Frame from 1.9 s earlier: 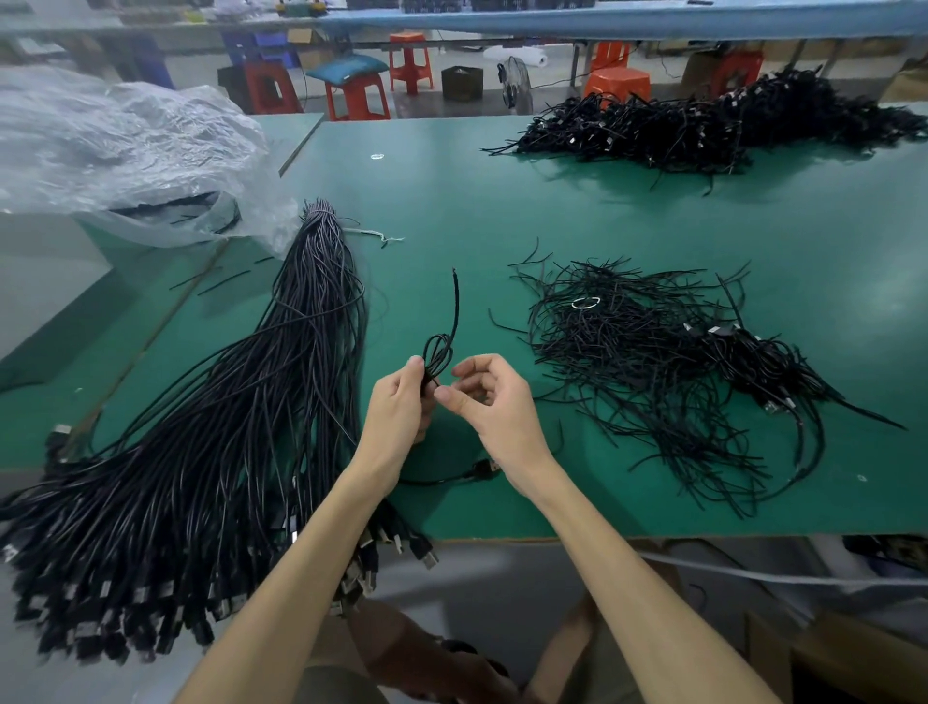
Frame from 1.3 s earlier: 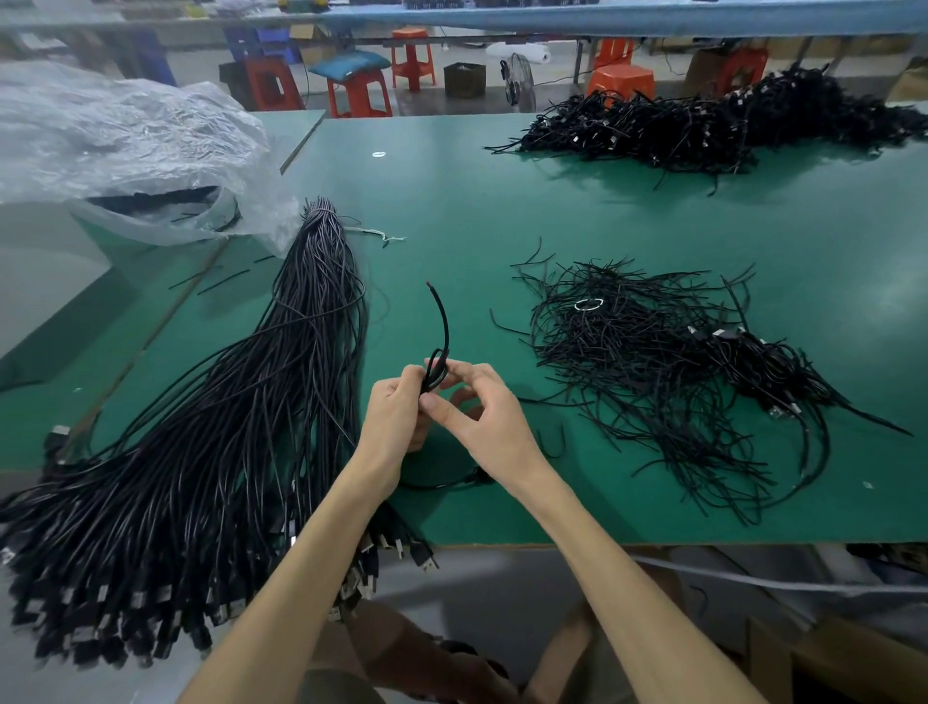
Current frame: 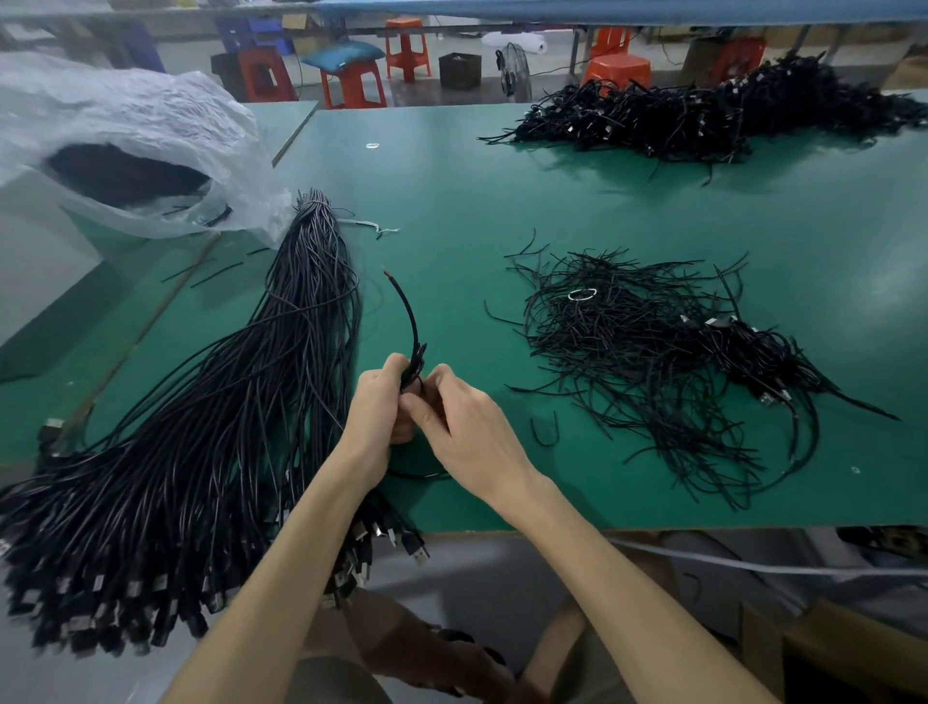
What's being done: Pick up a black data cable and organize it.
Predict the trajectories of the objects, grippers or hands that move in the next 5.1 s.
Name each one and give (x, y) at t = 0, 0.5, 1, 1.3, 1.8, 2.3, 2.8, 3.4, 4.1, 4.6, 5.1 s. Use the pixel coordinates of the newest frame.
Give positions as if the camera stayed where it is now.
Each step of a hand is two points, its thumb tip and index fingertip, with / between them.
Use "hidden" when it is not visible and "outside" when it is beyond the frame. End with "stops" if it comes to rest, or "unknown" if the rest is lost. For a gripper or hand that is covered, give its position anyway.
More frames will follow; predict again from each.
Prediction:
black USB data cable: (413, 370) (407, 370) (409, 368) (412, 370) (422, 362) (415, 376) (418, 366) (428, 381) (427, 362) (443, 398) (429, 384)
black twist tie: hidden (418, 382) (416, 381) (417, 381) (429, 372) hidden hidden hidden hidden (460, 364) (471, 366)
left hand: (408, 369)/(403, 394) (403, 366)/(399, 402) (401, 363)/(407, 391) (405, 365)/(405, 388) (416, 352)/(409, 391) (402, 374)/(423, 320) (422, 355)/(419, 388) (427, 350)/(434, 396) (436, 374)/(449, 371) (457, 383)/(430, 437) (430, 404)/(455, 366)
right hand: (404, 395)/(426, 407) (404, 401)/(424, 409) (417, 389)/(431, 412) (422, 388)/(437, 412) (438, 370)/(452, 401) (434, 366)/(446, 398) (438, 371)/(448, 400) (456, 382)/(470, 403) (456, 379)/(464, 401) (463, 405)/(479, 426) (466, 388)/(479, 405)

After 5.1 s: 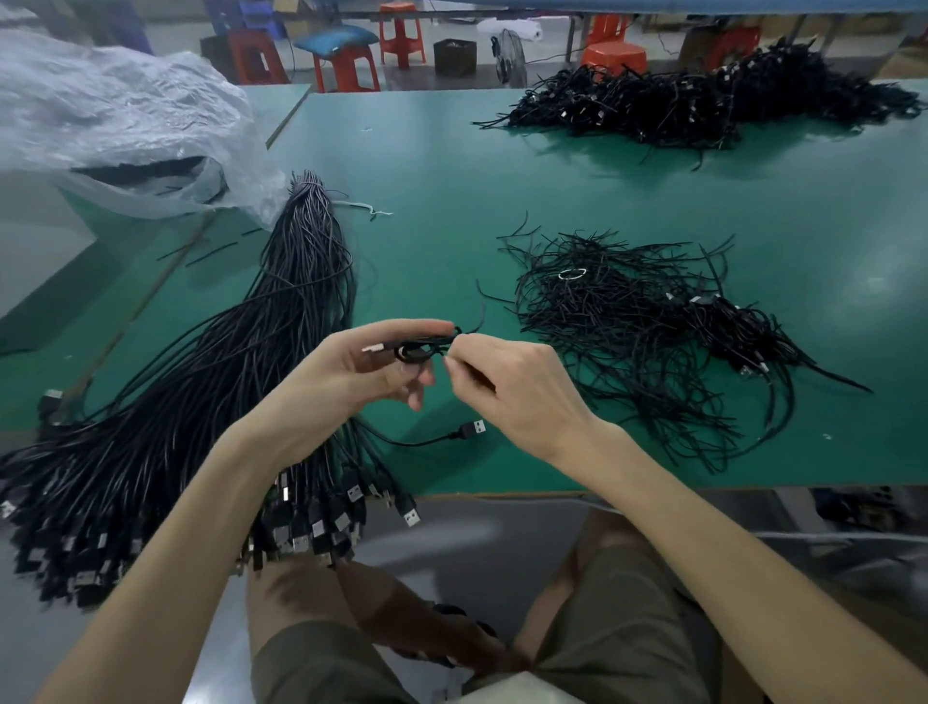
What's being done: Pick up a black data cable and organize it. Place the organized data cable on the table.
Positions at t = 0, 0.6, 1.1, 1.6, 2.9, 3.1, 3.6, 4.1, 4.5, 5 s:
black USB data cable: (420, 350) (425, 322) (434, 346) (492, 339) hidden hidden hidden hidden hidden hidden
black USB data cable: (413, 444) (413, 444) (413, 444) (413, 444) (474, 371) (480, 347) (427, 358) (472, 363) (498, 400) (447, 377)
black twist tie: (461, 332) hidden hidden (511, 342) hidden hidden hidden hidden hidden hidden
left hand: (422, 369)/(446, 333) (426, 322)/(422, 356) (442, 337)/(438, 376) (487, 321)/(495, 350) (513, 398)/(513, 369) (479, 352)/(473, 330) (347, 352)/(346, 329) (413, 325)/(414, 352) (480, 390)/(490, 413) (408, 332)/(445, 306)
right hand: (457, 353)/(469, 370) (448, 345)/(463, 364) (458, 359)/(474, 376) (484, 365)/(494, 360) (476, 404)/(451, 375) (401, 394)/(397, 372) (404, 366)/(385, 407) (552, 298)/(540, 334) (480, 298)/(469, 340) (456, 382)/(453, 427)

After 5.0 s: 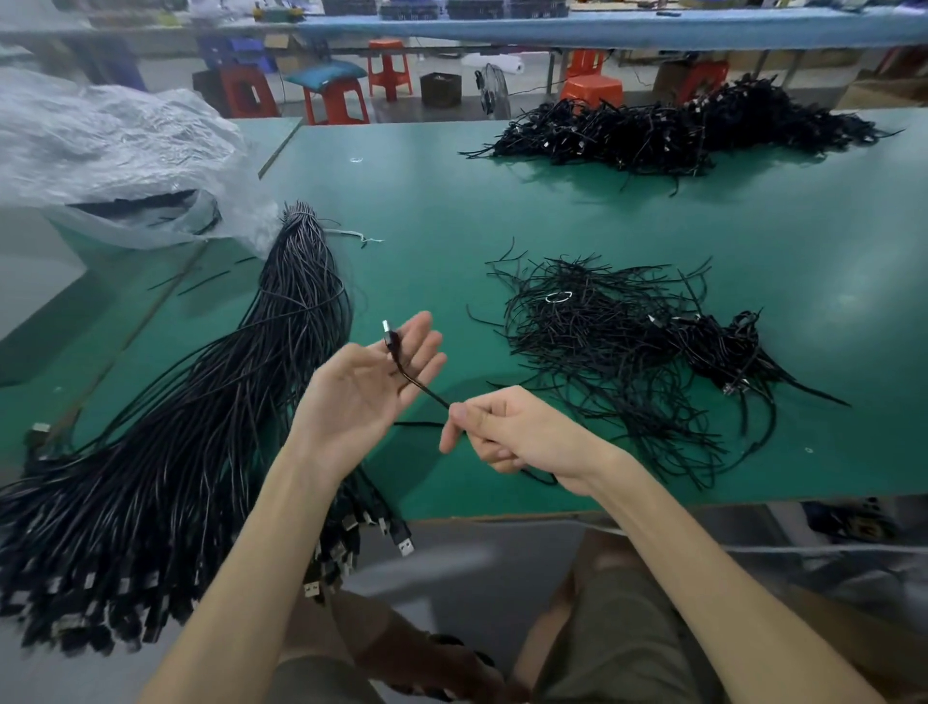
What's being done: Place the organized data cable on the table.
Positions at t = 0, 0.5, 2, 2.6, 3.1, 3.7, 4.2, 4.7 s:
black USB data cable: (438, 401) (439, 412) (448, 386) (380, 397) (418, 383) (390, 396) (408, 391) (430, 389)
left hand: (399, 357)/(435, 331) (398, 318)/(406, 344) (463, 409)/(435, 482) (357, 352)/(384, 348) (420, 380)/(453, 413) (379, 358)/(392, 370) (394, 346)/(431, 373) (427, 386)/(439, 392)
right hand: (447, 405)/(445, 450) (446, 398)/(464, 444) (441, 366)/(475, 423) (403, 404)/(444, 457) (437, 333)/(468, 389) (402, 407)/(419, 423) (397, 408)/(410, 388) (439, 407)/(429, 390)

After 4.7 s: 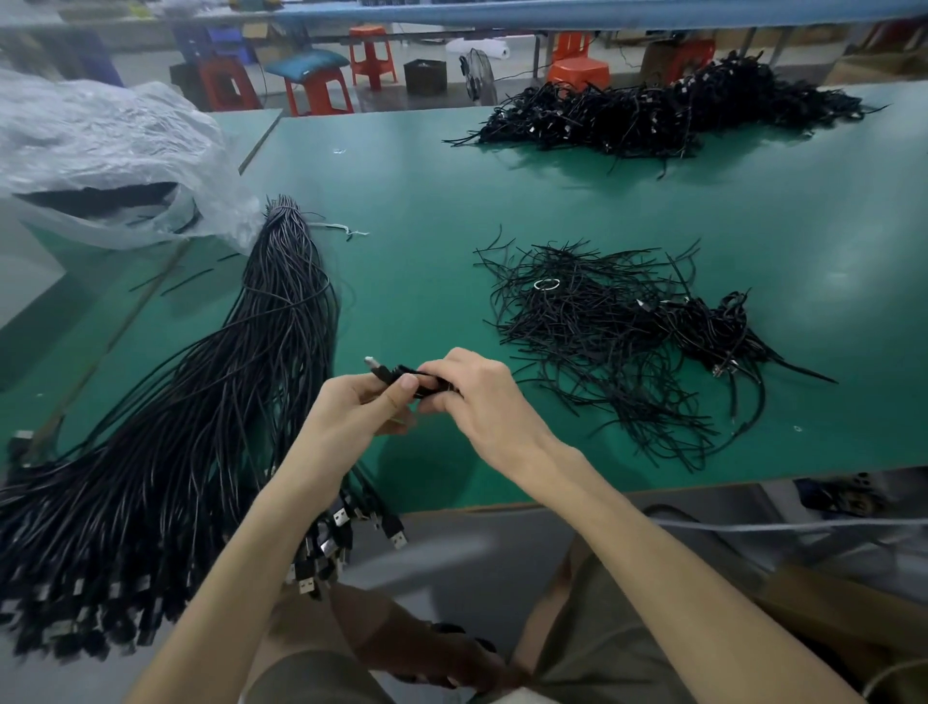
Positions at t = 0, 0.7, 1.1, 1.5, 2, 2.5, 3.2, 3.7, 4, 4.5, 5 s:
black USB data cable: (418, 382) (430, 423) (436, 414) (409, 365) (396, 343) (399, 344) (398, 344) (399, 343) (399, 344) (402, 346) (413, 348)
black twist tie: hidden hidden hidden hidden hidden hidden (507, 376) (501, 371) (514, 342) (407, 347) (394, 351)
left hand: (413, 378)/(427, 384) (427, 424)/(407, 441) (436, 416)/(433, 444) (404, 372)/(389, 412) (394, 353)/(398, 388) stops
right hand: (428, 399)/(417, 382) (441, 419)/(426, 420) (443, 417)/(425, 404) (466, 376)/(466, 338) (493, 400)/(510, 401) (503, 385)/(518, 380) (533, 357)/(527, 359) (512, 360)/(522, 363) (524, 333)/(533, 338) (418, 357)/(433, 356) (410, 365)/(430, 367)

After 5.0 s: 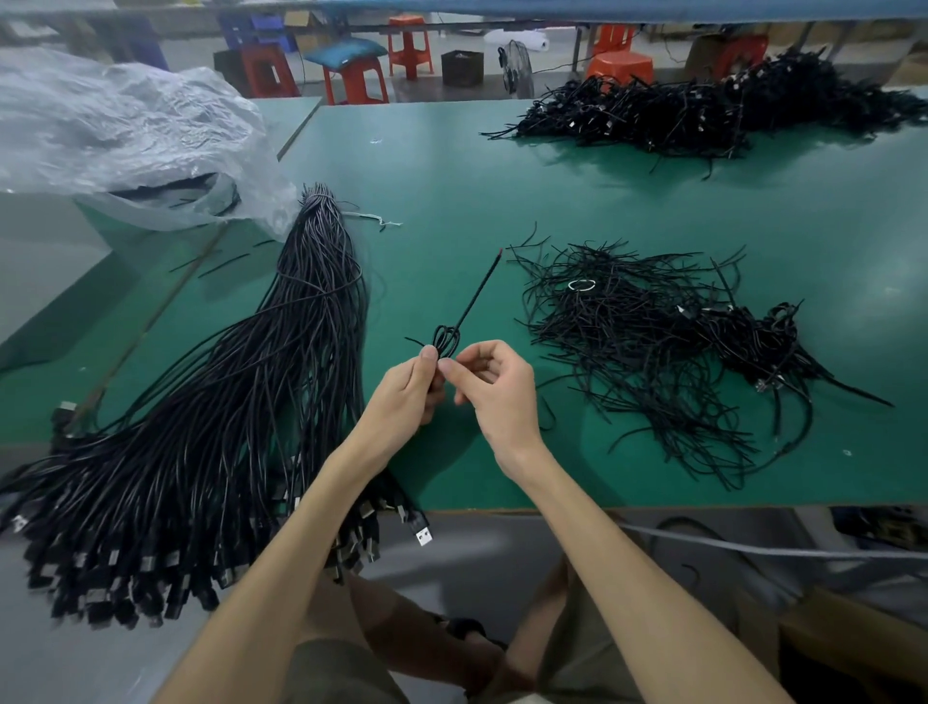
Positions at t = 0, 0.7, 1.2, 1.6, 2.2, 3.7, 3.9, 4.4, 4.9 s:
black USB data cable: (444, 344) (432, 356) (423, 356) (426, 354) (428, 355) (489, 364) (488, 361) (482, 399) (465, 370)
black twist tie: (425, 345) hidden hidden (429, 368) (426, 367) hidden hidden hidden hidden
left hand: (430, 346)/(430, 388) (425, 342)/(428, 395) (415, 346)/(406, 393) (415, 352)/(405, 391) (412, 359)/(395, 385) (475, 363)/(474, 356) (474, 351)/(465, 369) (477, 382)/(479, 405) (468, 374)/(483, 342)
right hand: (440, 361)/(460, 364) (419, 373)/(417, 336) (419, 370)/(428, 358) (428, 373)/(436, 383) (430, 370)/(444, 388) (485, 372)/(488, 386) (489, 366)/(489, 386) (492, 396)/(496, 404) (481, 373)/(491, 384)

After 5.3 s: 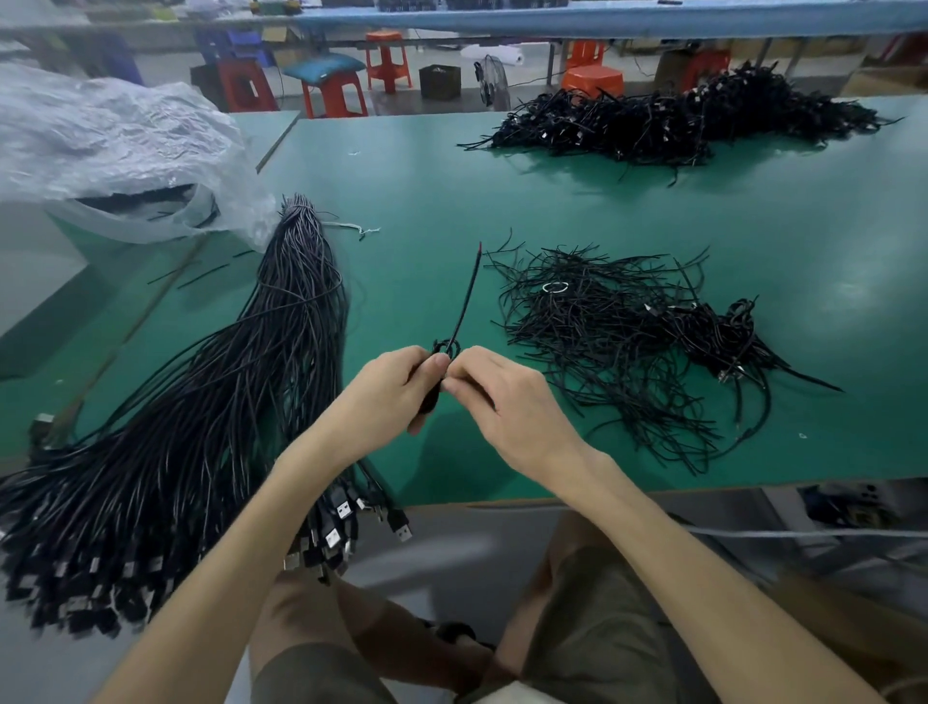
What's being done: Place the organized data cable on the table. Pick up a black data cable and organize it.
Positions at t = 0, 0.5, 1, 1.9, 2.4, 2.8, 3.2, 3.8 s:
black USB data cable: (438, 370) (425, 415) (498, 392) (743, 320) stops
black USB data cable: hidden hidden hidden (346, 369) (476, 393) (480, 324) (422, 398) (463, 384)
left hand: (441, 356)/(426, 398) (454, 391)/(435, 429) (478, 390)/(485, 396) (339, 389)/(328, 399) (497, 371)/(485, 398) (381, 289)/(425, 289) (356, 291)/(394, 314) (492, 405)/(480, 462)
right hand: (453, 377)/(462, 388) (451, 409)/(462, 411) (510, 401)/(495, 372) (720, 349)/(749, 327) (499, 401)/(463, 330) (523, 364)/(505, 380) (456, 430)/(460, 463) (466, 332)/(513, 395)

